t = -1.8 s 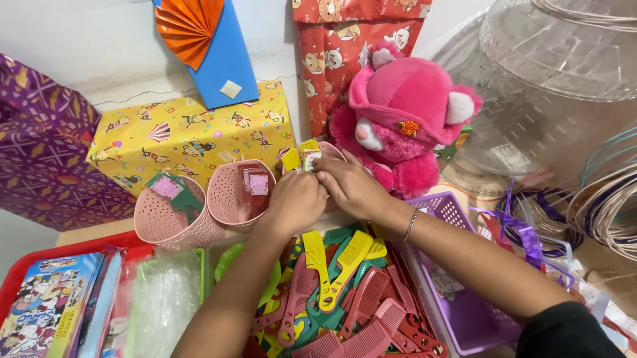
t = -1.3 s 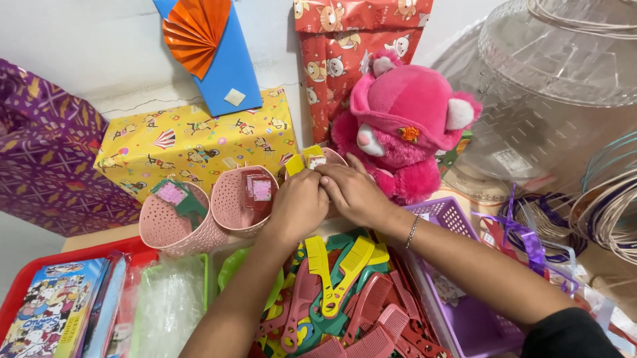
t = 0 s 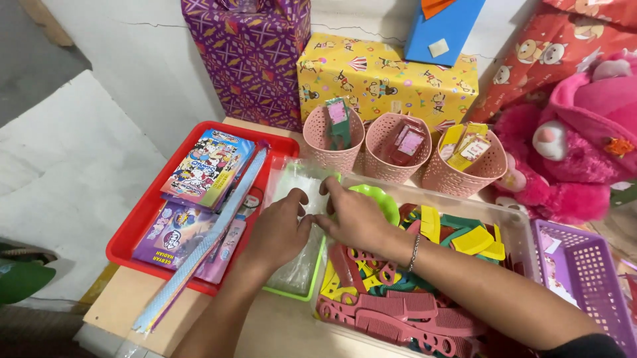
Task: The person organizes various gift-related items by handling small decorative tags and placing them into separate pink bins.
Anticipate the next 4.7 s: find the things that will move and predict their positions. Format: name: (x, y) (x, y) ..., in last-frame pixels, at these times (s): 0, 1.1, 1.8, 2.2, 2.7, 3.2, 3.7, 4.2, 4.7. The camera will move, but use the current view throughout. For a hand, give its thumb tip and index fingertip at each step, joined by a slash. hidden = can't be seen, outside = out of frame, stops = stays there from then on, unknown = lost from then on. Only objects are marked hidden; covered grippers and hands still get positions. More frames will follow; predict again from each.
clear plastic sleeve: (313, 211) (445, 212) (457, 231) (454, 234) (465, 236) (489, 240) (493, 244) (494, 238) (491, 246)
left hand: (311, 219)/(307, 205) (445, 194)/(446, 202) (456, 219)/(456, 230) (450, 216)/(445, 232) (462, 224)/(461, 228) (489, 228)/(490, 238) (488, 239)/(488, 244) (495, 232)/(492, 247) (493, 227)/(489, 245)
right hand: (321, 222)/(324, 196) (452, 237)/(451, 227) (457, 220)/(455, 215) (461, 218)/(460, 224) (471, 209)/(469, 209) (504, 221)/(502, 227) (506, 231)/(506, 241) (506, 226)/(504, 233) (503, 233)/(503, 236)

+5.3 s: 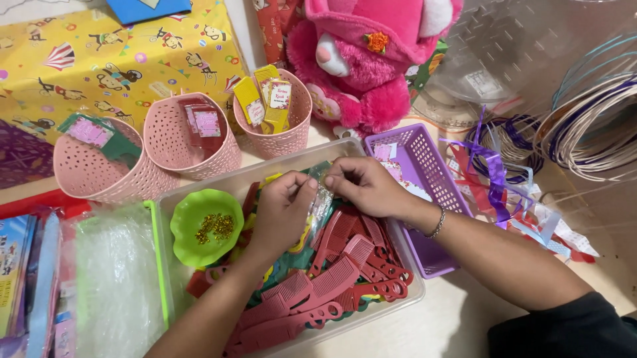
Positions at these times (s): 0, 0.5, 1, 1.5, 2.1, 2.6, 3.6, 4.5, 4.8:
clear plastic sleeve: (318, 209) (324, 193) (321, 196) (345, 206) (376, 215) (286, 206) (344, 203) (261, 218) (246, 206)
small pink gift tag: hidden hidden hidden hidden hidden (393, 174) (390, 164) (289, 189) (287, 189)
left hand: (312, 183)/(317, 196) (314, 183)/(321, 189) (313, 185)/(318, 192) (338, 181)/(344, 188) (375, 175)/(378, 179) (275, 192)/(283, 196) (341, 175)/(345, 182) (255, 196)/(262, 201) (237, 181)/(241, 188)
right hand: (324, 180)/(327, 190) (328, 174)/(330, 181) (327, 176)/(333, 182) (375, 163)/(372, 164) (394, 182)/(395, 170) (400, 172)/(399, 168) (392, 172)/(398, 166) (293, 183)/(291, 169) (292, 189)/(286, 177)

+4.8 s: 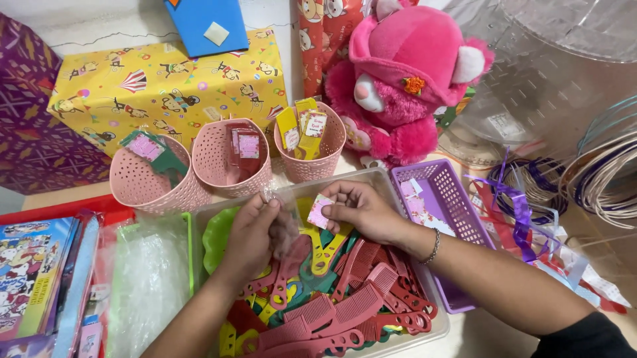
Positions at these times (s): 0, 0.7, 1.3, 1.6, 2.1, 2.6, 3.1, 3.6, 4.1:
clear plastic sleeve: (282, 224) (297, 230) (301, 239) (300, 234) (291, 244) (301, 238) (305, 222) (301, 231) (302, 225)
small pink gift tag: (320, 211) (317, 214) (316, 221) (318, 217) (315, 220) (317, 216) (318, 212) (308, 214) (311, 214)
left hand: (276, 199)/(279, 207) (310, 223)/(305, 222) (302, 217)/(307, 212) (303, 220)/(305, 205) (293, 211)/(295, 203) (310, 226)/(306, 210) (309, 223)/(309, 214) (305, 220)/(305, 227) (307, 218)/(308, 228)
right hand: (325, 211)/(320, 200) (321, 217)/(322, 208) (316, 223)/(311, 216) (318, 217)/(315, 213) (319, 226)/(316, 213) (321, 217)/(318, 212) (321, 214)/(320, 208) (318, 223)/(316, 213) (319, 221)/(316, 213)

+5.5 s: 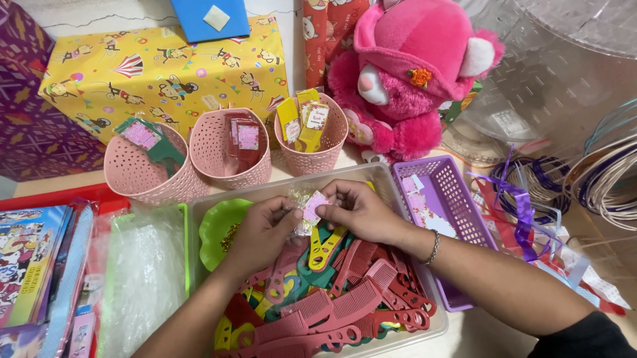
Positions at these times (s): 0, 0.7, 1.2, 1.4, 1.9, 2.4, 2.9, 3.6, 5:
clear plastic sleeve: (300, 221) (299, 219) (297, 223) (299, 226) (301, 229) (294, 244) (292, 244) (299, 223) (296, 224)
right hand: (319, 213)/(318, 207) (321, 211)/(327, 209) (317, 218)/(317, 212) (318, 220)/(317, 212) (318, 217)/(317, 212) (318, 217)/(319, 217) (318, 217)/(321, 217) (322, 207)/(324, 189) (326, 208)/(333, 199)

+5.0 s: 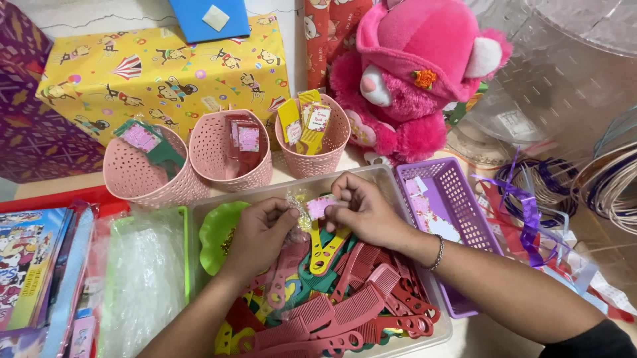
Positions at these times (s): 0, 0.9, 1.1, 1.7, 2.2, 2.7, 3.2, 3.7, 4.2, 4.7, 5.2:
clear plastic sleeve: (297, 227) (293, 238) (291, 243) (287, 253) (286, 258) (284, 266) (287, 260) (298, 243) (299, 244) (297, 246) (304, 239)
small pink gift tag: (320, 207) (327, 203) (326, 210) (323, 203) (329, 190) (323, 192) (319, 201) (314, 207) (308, 211) (307, 216) (309, 218)
left hand: (299, 210)/(300, 216) (300, 212)/(301, 217) (303, 214)/(304, 218) (300, 213)/(303, 215) (305, 222)/(312, 223) (312, 227)/(310, 229) (311, 225)/(308, 225) (308, 220)/(307, 223) (309, 216)/(308, 220) (313, 229)/(314, 223) (315, 230)/(318, 223)
right hand: (327, 211)/(334, 201) (323, 211)/(326, 200) (324, 214)/(327, 204) (324, 210)/(323, 202) (335, 188)/(333, 178) (331, 191)/(331, 185) (326, 202)/(328, 194) (321, 210)/(319, 199) (318, 220)/(316, 202) (320, 216)/(317, 205) (321, 210)/(319, 204)

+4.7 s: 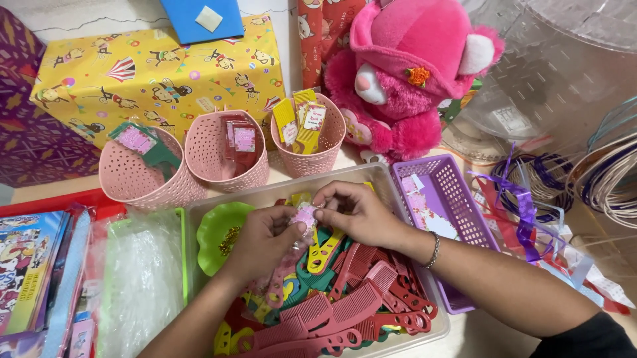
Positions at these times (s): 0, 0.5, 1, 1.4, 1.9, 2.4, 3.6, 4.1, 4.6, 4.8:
clear plastic sleeve: (295, 247) (302, 240) (297, 244) (297, 244) (296, 247) (298, 244) (285, 230) (287, 233) stops
small pink gift tag: (305, 217) (307, 219) (306, 224) (304, 220) (303, 225) (306, 225) (288, 218) stops
left hand: (311, 229)/(311, 224) (312, 230)/(315, 224) (309, 228)/(312, 218) (308, 229)/(316, 224) (304, 220)/(307, 219) (304, 220)/(305, 225) (282, 208)/(287, 211) stops
right hand: (317, 216)/(314, 205) (318, 211)/(316, 205) (315, 220)/(315, 212) (315, 212)/(313, 214) (315, 217)/(318, 211) (314, 216)/(314, 214) (329, 230)/(324, 207) (333, 222)/(326, 208) (331, 204)/(327, 196) (329, 188)/(323, 177)

